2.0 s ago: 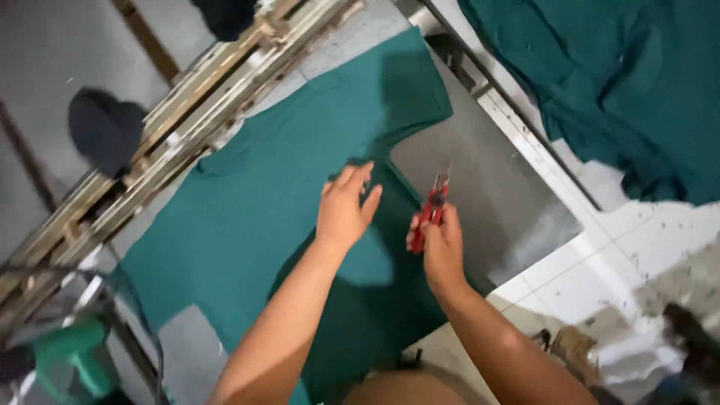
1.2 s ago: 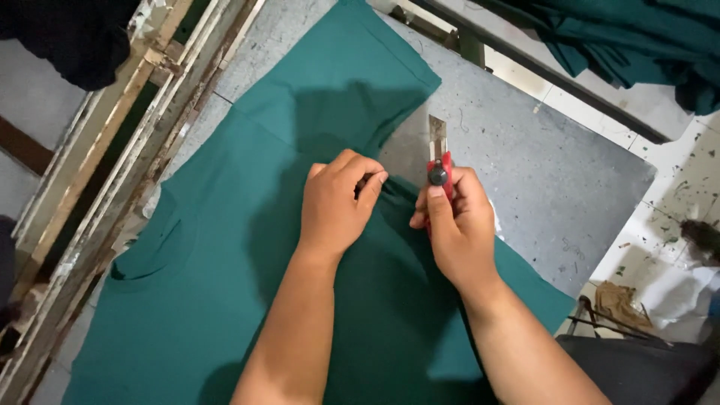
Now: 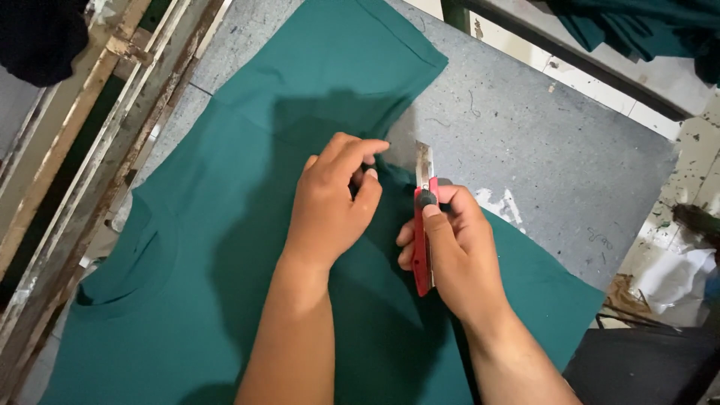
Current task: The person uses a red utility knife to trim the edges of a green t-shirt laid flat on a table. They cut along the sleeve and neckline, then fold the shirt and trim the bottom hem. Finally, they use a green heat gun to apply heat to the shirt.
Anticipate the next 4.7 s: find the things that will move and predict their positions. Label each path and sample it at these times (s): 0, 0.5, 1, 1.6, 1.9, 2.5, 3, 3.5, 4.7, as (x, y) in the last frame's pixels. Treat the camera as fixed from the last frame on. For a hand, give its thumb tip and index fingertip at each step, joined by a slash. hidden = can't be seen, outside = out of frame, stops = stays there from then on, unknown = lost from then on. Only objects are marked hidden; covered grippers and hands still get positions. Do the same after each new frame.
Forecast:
red utility knife: (424, 217) (426, 216) (425, 216) (424, 216) (425, 216) (423, 220) (422, 223) (415, 229) (405, 225)
left hand: (370, 172)/(387, 156) (388, 173)/(390, 164) (372, 167)/(375, 167) (366, 161)/(376, 157) (377, 173)/(388, 152) (387, 180)/(397, 159) (382, 170)/(387, 176) (377, 170)/(381, 180) (377, 167)/(381, 177)
right hand: (432, 206)/(414, 197) (435, 209)/(415, 198) (435, 208)/(415, 197) (435, 208)/(415, 197) (436, 209)/(415, 198) (431, 212)/(414, 204) (428, 205)/(414, 209) (418, 213)/(404, 218) (410, 208)/(397, 206)

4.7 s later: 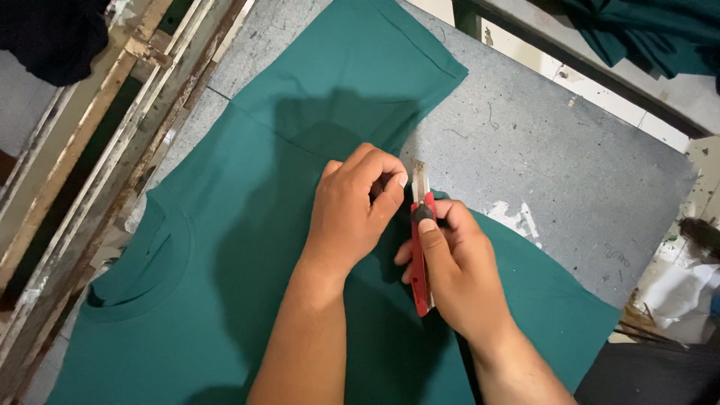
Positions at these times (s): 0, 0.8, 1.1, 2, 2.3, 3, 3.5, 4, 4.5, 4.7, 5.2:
red utility knife: (421, 235) (431, 227) (438, 226) (426, 237) (434, 234) (430, 239) (422, 237) (453, 225) (455, 224) (455, 223) (445, 223)
left hand: (395, 176)/(398, 187) (382, 163)/(386, 174) (392, 167)/(417, 135) (394, 174)/(397, 177) (395, 175)/(398, 177) (395, 169)/(397, 173) (398, 172)/(401, 178) (386, 164)/(403, 125) (390, 180)/(399, 178) (387, 182)/(406, 161) (399, 178)/(399, 163)
right hand: (426, 219)/(412, 216) (441, 212)/(425, 215) (450, 213)/(434, 213) (432, 220)/(418, 223) (445, 216)/(427, 220) (438, 222)/(423, 224) (429, 220)/(413, 222) (469, 209)/(448, 211) (470, 210)/(450, 214) (470, 209)/(451, 216) (454, 223)/(444, 213)

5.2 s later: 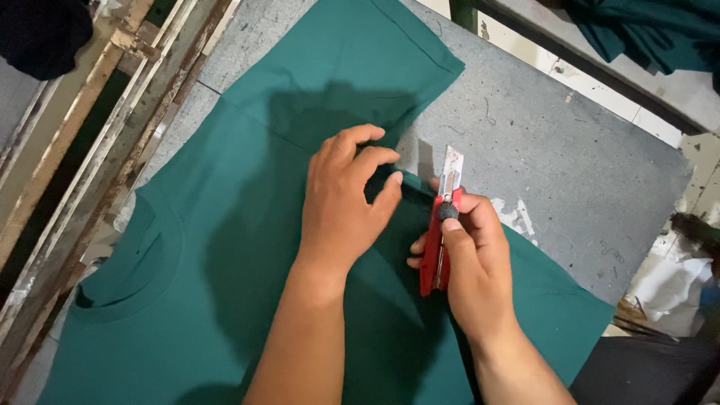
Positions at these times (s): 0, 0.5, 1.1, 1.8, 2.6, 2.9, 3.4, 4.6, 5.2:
red utility knife: (442, 220) (444, 220) (444, 220) (459, 225) (500, 143) (636, 89) (691, 68) (172, 192) (188, 209)
green t-shirt: (308, 300) (308, 300) (308, 300) (308, 298) (295, 340) (295, 340) (295, 340) (295, 340) (267, 349)
left hand: (395, 175)/(396, 160) (377, 185)/(393, 177) (388, 180)/(377, 171) (384, 176)/(381, 149) (357, 146)/(343, 110) (528, 168)/(510, 116) (556, 84)/(508, 81) (160, 232)/(160, 223) (126, 239)/(134, 234)
right hand: (451, 221)/(441, 211) (454, 217)/(439, 207) (453, 218)/(439, 207) (472, 226)/(462, 216) (467, 153)/(442, 133) (585, 101)/(571, 81) (643, 87)/(620, 71) (159, 176)/(155, 172) (174, 197)/(167, 194)

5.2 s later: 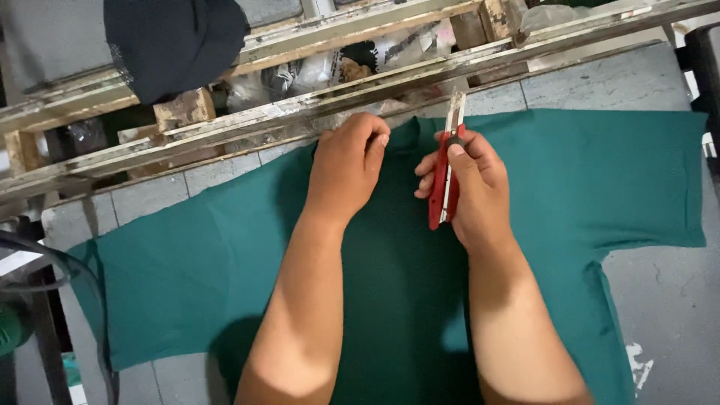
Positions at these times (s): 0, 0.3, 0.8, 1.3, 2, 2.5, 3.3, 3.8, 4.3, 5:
red utility knife: (448, 162) (447, 162) (431, 187) (420, 196) (414, 199) (412, 198) (413, 198) (423, 187) stops
green t-shirt: (396, 298) (402, 296) (407, 299) (409, 300) (409, 301) (409, 298) (412, 296) stops
left hand: (382, 140)/(385, 140) (397, 154)/(399, 148) (389, 141)/(390, 141) (388, 135)/(386, 144) (387, 132)/(384, 142) (388, 133)/(385, 147) (375, 121)/(378, 137) (371, 123)/(364, 93) (370, 123)/(376, 133) (391, 146)/(393, 147)
right hand: (455, 148)/(439, 137) (454, 148)/(436, 139) (429, 166)/(416, 166) (412, 179)/(404, 178) (407, 181)/(400, 182) (406, 179)/(398, 180) (410, 178)/(399, 182) (420, 165)/(410, 168) stops

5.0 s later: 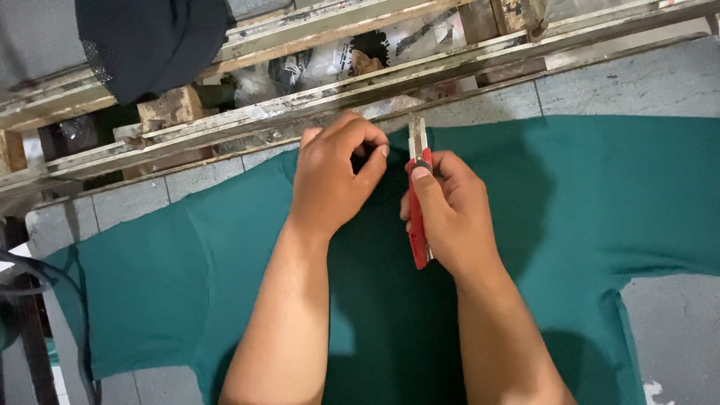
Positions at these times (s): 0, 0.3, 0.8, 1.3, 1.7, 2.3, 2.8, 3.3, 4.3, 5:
red utility knife: (420, 192) (419, 192) (421, 191) (420, 191) (418, 191) (415, 198) (414, 203) (414, 203) (412, 208) (416, 194)
left hand: (383, 149)/(385, 150) (364, 129)/(371, 137) (389, 146)/(387, 127) (386, 147)/(385, 139) (381, 143)/(378, 150) (385, 151)/(385, 148) (381, 150)/(381, 151) (385, 153)/(384, 140) (380, 146)/(380, 153) (325, 122)/(331, 79)
right hand: (419, 170)/(404, 169) (420, 170)/(405, 169) (421, 170)/(406, 169) (421, 170)/(404, 168) (417, 171)/(403, 169) (410, 177)/(398, 177) (407, 183)/(396, 184) (407, 182)/(396, 186) (404, 189)/(396, 193) (417, 170)/(402, 172)

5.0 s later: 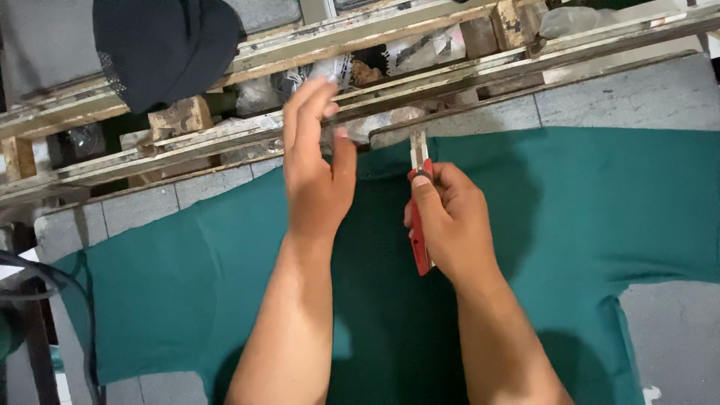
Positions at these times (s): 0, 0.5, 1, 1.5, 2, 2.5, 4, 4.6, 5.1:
red utility knife: (421, 202) (427, 201) (433, 192) (431, 191) (441, 186) (435, 172) (701, 384) (708, 391) hidden
left hand: (333, 132)/(341, 92) (373, 149)/(369, 152) (275, 123)/(282, 111) (235, 166)/(258, 160) (190, 263)/(150, 221) (338, 392)/(309, 335) outside outside outside
right hand: (422, 179)/(407, 181) (422, 181)/(409, 181) (424, 171)/(411, 174) (427, 172)/(412, 179) (437, 174)/(422, 174) (438, 165)/(428, 165) outside (707, 213)/outside (627, 255)/(622, 243)

